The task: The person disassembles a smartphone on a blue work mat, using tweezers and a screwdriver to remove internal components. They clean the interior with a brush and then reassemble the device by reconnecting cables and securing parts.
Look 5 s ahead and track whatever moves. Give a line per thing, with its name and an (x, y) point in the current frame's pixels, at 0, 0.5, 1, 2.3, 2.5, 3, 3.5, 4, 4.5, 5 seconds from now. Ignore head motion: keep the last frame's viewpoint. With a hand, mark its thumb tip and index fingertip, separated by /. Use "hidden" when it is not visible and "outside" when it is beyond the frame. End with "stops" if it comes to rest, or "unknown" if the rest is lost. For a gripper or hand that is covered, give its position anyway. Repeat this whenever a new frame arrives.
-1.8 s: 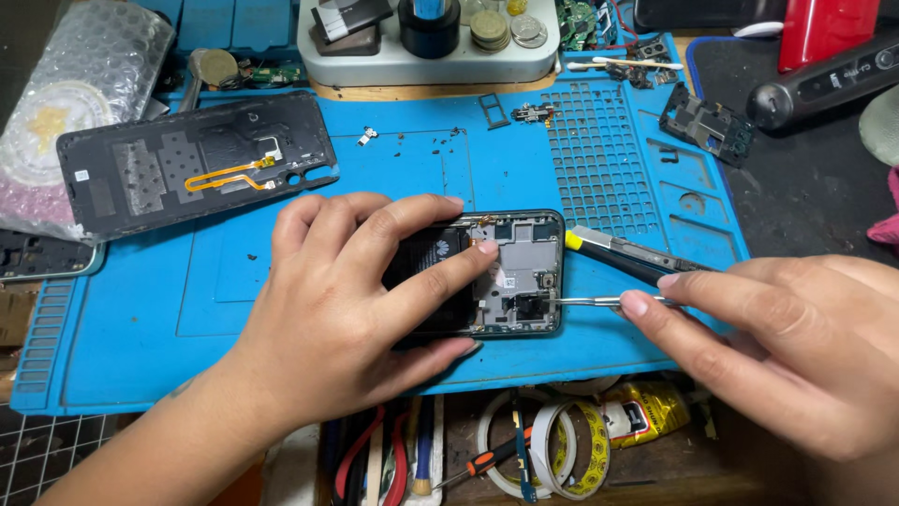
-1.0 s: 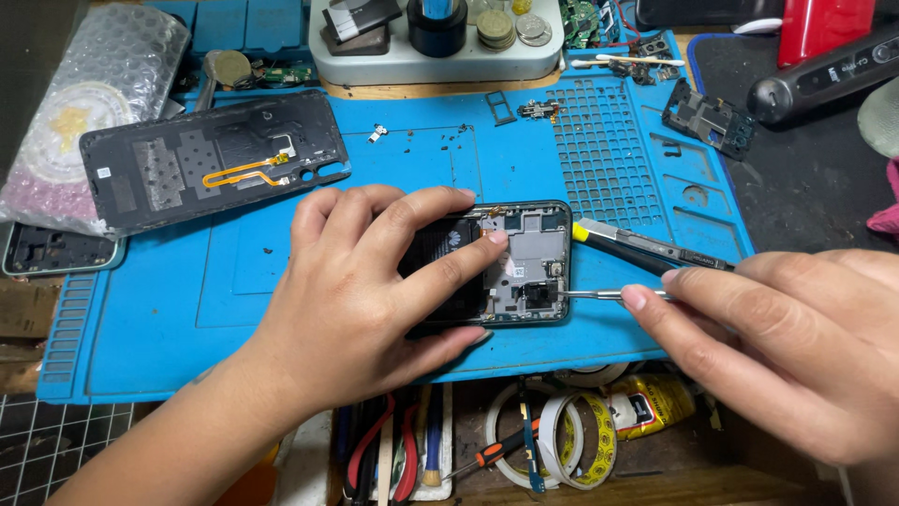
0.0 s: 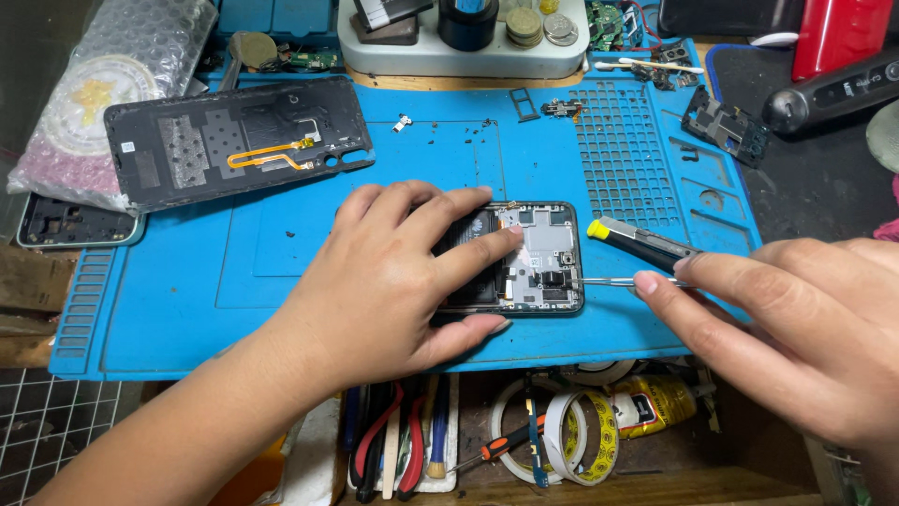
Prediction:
curved metal tweezers: (666, 282) (653, 277) (652, 281) (663, 312) (664, 327) (662, 332) (660, 332) (659, 338) stops
left hand: (495, 324)/(511, 235) (499, 326)/(518, 260) (479, 314)/(523, 288) (484, 321)/(562, 276) (479, 321)/(546, 292) (480, 322)/(530, 289) (480, 324)/(530, 288) (484, 330)/(539, 302) (484, 332)/(551, 290) (486, 333)/(536, 288)
right hand: (707, 334)/(643, 277) (703, 328)/(628, 275) (713, 334)/(628, 275) (688, 334)/(666, 313) (683, 357)/(669, 332) (684, 366)/(666, 337) (683, 368)/(663, 338) (668, 367)/(652, 344) (662, 367)/(657, 343) (659, 365)/(658, 344)

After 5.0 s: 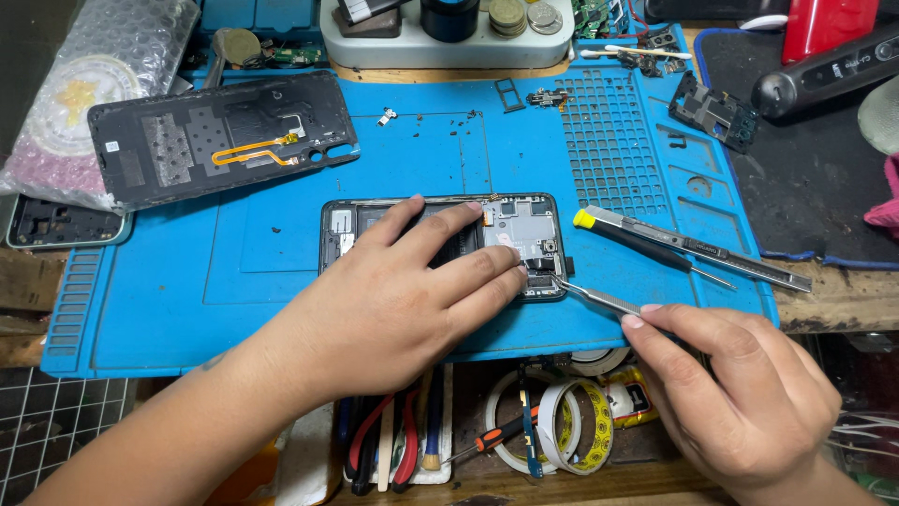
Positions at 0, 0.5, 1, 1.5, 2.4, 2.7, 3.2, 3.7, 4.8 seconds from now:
curved metal tweezers: (639, 312) (639, 311) (630, 307) (663, 299) (627, 254) (628, 251) (627, 261) (620, 295) (622, 302)
right hand: (636, 338)/(633, 317) (634, 332)/(634, 313) (640, 340)/(626, 313) (657, 324)/(663, 296) (598, 277)/(577, 241) (597, 277)/(582, 246) (602, 282)/(578, 248) (585, 286)/(588, 260) (580, 284)/(592, 268)

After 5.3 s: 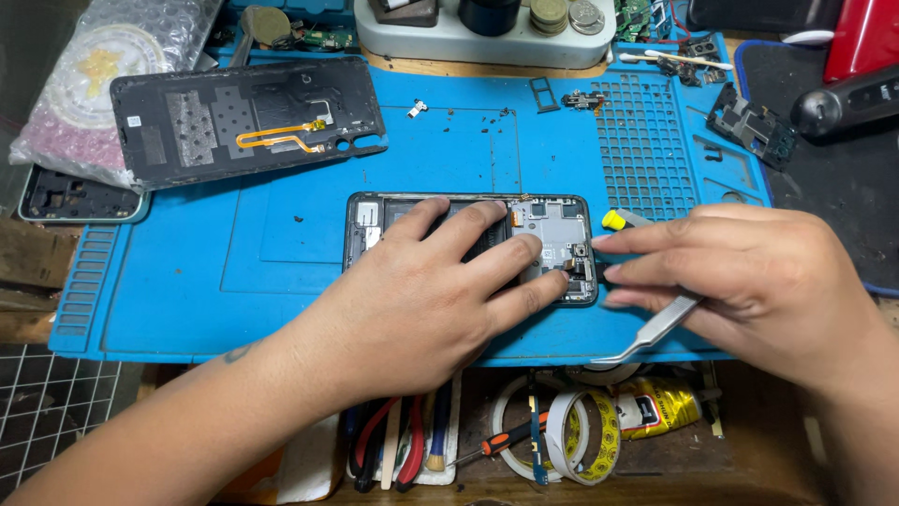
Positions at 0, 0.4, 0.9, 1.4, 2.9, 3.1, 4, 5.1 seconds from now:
curved metal tweezers: (671, 315) (668, 285) (660, 296) (654, 299) (787, 270) (728, 264) (745, 358) (713, 431)
small black camera module with flex cable: (590, 268) (590, 270) (589, 269) (587, 269) (633, 296) (585, 325) (593, 346) (586, 352)
left hand: (499, 318)/(556, 269) (494, 321)/(552, 274) (494, 316)/(550, 269) (494, 316)/(547, 270) (514, 322)/(562, 244) (539, 376)/(586, 303) (540, 374)/(556, 343) (520, 375)/(532, 357)
right hand: (627, 304)/(625, 272) (616, 293)/(614, 250) (620, 288)/(612, 251) (618, 290)/(604, 253) (683, 319)/(669, 296) (637, 320)/(620, 302) (632, 357)/(627, 312) (672, 399)/(619, 359)

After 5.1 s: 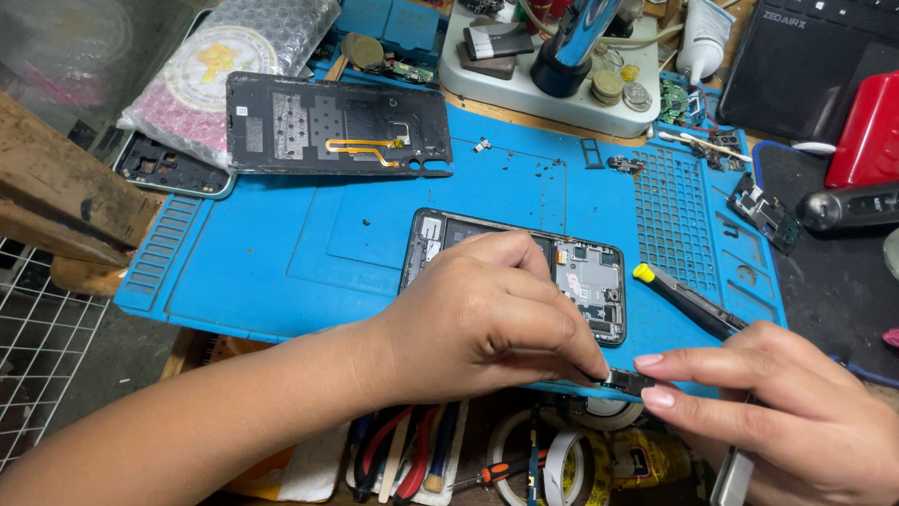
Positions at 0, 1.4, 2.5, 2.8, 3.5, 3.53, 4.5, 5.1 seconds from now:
curved metal tweezers: (736, 471) (676, 483) (600, 460) (603, 424) (663, 430) (667, 427) (768, 327) (731, 293)
small black camera module with flex cable: (628, 381) (598, 391) (592, 402) (609, 397) (626, 381) (628, 379) (707, 265) (654, 266)
left hand: (578, 390)/(595, 374) (579, 415)/(594, 382) (569, 427)/(590, 395) (571, 415)/(589, 382) (589, 400)/(597, 355) (589, 398)/(600, 352) (571, 376)/(585, 238) (522, 339)/(531, 210)
right hand: (695, 440)/(654, 393) (659, 457)/(640, 392) (652, 445)/(601, 408) (618, 397)/(629, 361) (648, 396)/(648, 367) (647, 392)/(649, 366) (705, 288)/(730, 268) (689, 291)/(702, 233)

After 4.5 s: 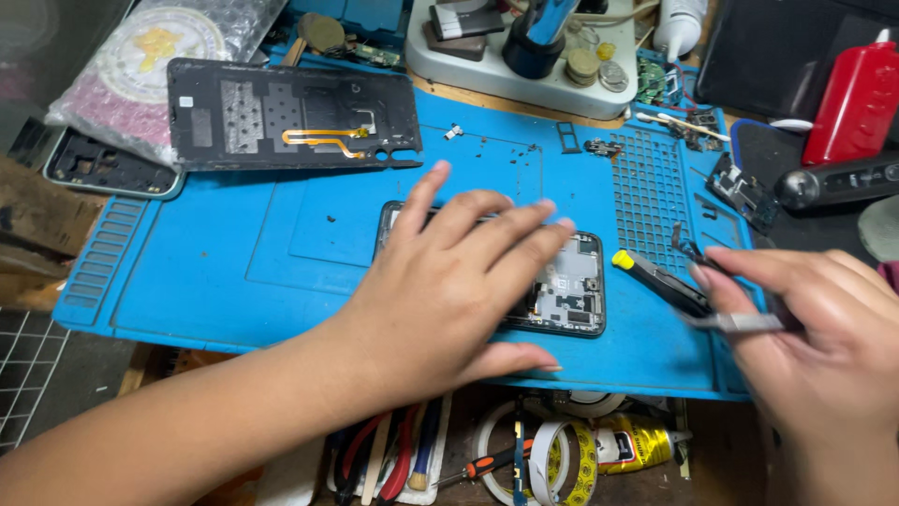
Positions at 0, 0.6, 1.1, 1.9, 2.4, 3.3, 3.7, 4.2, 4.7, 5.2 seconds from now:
opened smartphone: (490, 267) (492, 267) (489, 267) (506, 302) (497, 292) (498, 286) (483, 306) (488, 322) (480, 321) (481, 317)
curved metal tweezers: (759, 323) (718, 284) (651, 296) outside (856, 344) (874, 381) stops
small black camera module with flex cable: (690, 249) (637, 251) stops
clear plastic bottle with white cap: (882, 229) (882, 229) (882, 229) (882, 229) (882, 229) (882, 229) outside outside outside outside
left hand: (553, 372)/(563, 227) (502, 336)/(507, 199) (480, 332)/(499, 190) (505, 363)/(587, 237) (496, 367)/(561, 219) (499, 357)/(545, 272) (459, 390)/(532, 276) (478, 421)/(509, 314) (470, 425)/(498, 315) (455, 421)/(503, 307)
right hand: (689, 274)/(714, 253) (673, 277)/(685, 216) (658, 310)/(653, 260) (780, 301)/(821, 235) (827, 330)/(821, 305) outside outside (849, 359)/outside (745, 350)/(703, 291) (729, 287)/(684, 237)

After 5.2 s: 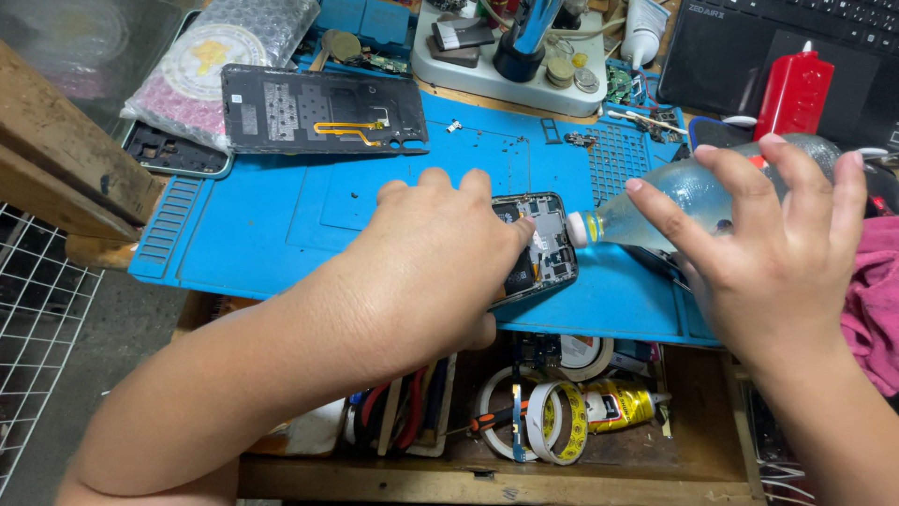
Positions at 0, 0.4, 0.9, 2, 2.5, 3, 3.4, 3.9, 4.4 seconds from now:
clear plastic bottle with white cap: (709, 197) (720, 232) (707, 157) (842, 197) (802, 206) (788, 204) stops
red-handled pliers: (392, 403) (392, 403) (392, 403) (392, 403) (392, 403) (392, 403) (392, 403) (424, 409) (433, 405)
right hand: (678, 226)/(640, 185) (687, 249)/(646, 216) (672, 200)/(632, 153) (846, 171)/(847, 144) (807, 200)/(807, 172) unknown

